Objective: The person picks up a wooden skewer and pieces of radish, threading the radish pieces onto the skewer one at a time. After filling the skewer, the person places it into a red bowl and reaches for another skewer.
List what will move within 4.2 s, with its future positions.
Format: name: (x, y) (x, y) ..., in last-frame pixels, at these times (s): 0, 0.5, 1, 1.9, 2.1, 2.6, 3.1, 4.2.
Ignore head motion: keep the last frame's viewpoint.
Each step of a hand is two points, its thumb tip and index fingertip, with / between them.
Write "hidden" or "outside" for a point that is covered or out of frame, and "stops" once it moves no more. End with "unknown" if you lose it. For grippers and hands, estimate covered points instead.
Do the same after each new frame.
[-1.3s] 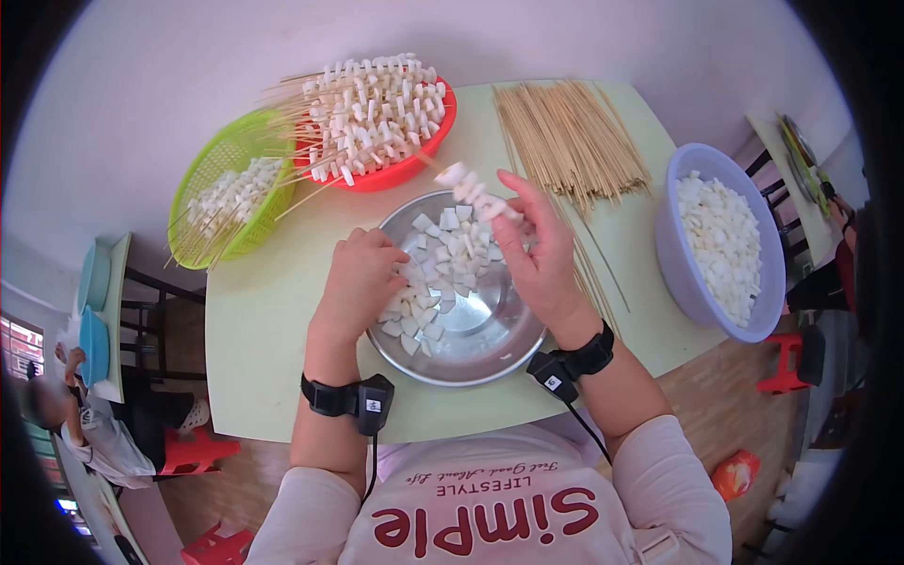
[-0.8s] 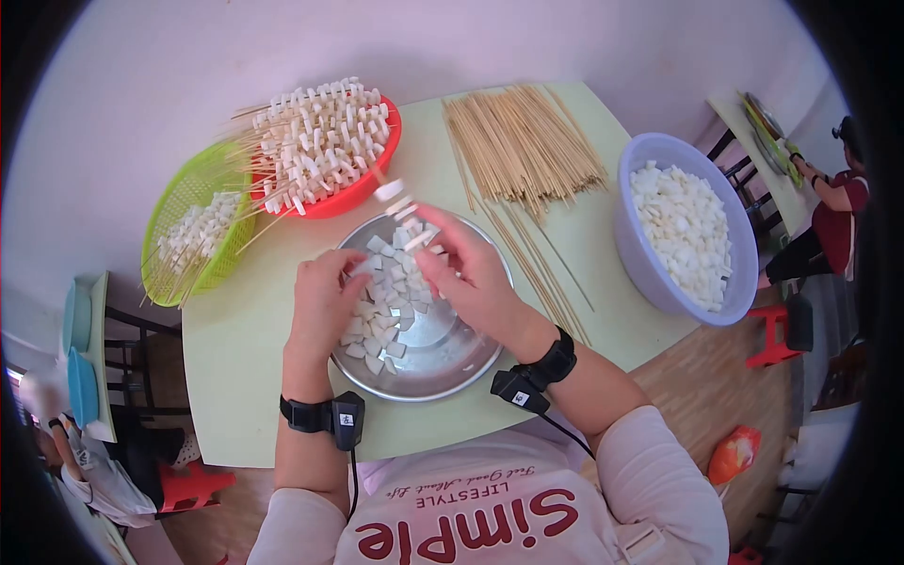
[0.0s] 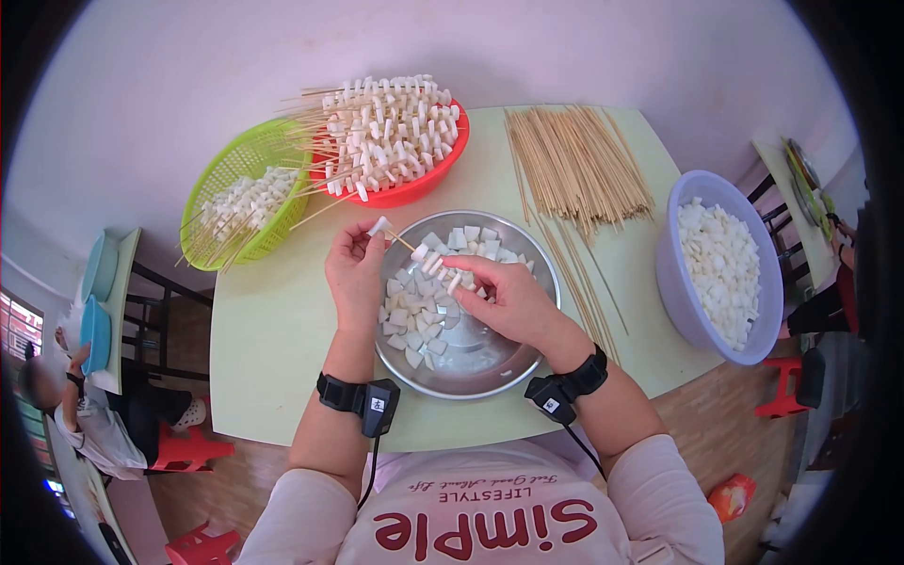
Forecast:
white radish piece: (379, 226) (378, 224) (382, 226) (390, 225) (397, 228) (413, 233) (407, 235) (404, 235)
left hand: (378, 233)/(376, 222) (379, 232)/(374, 221) (382, 234)/(379, 224) (390, 235)/(390, 220) (395, 239)/(394, 223) (406, 244)/(406, 228) (368, 223)/(372, 218) (381, 227)/(379, 218)

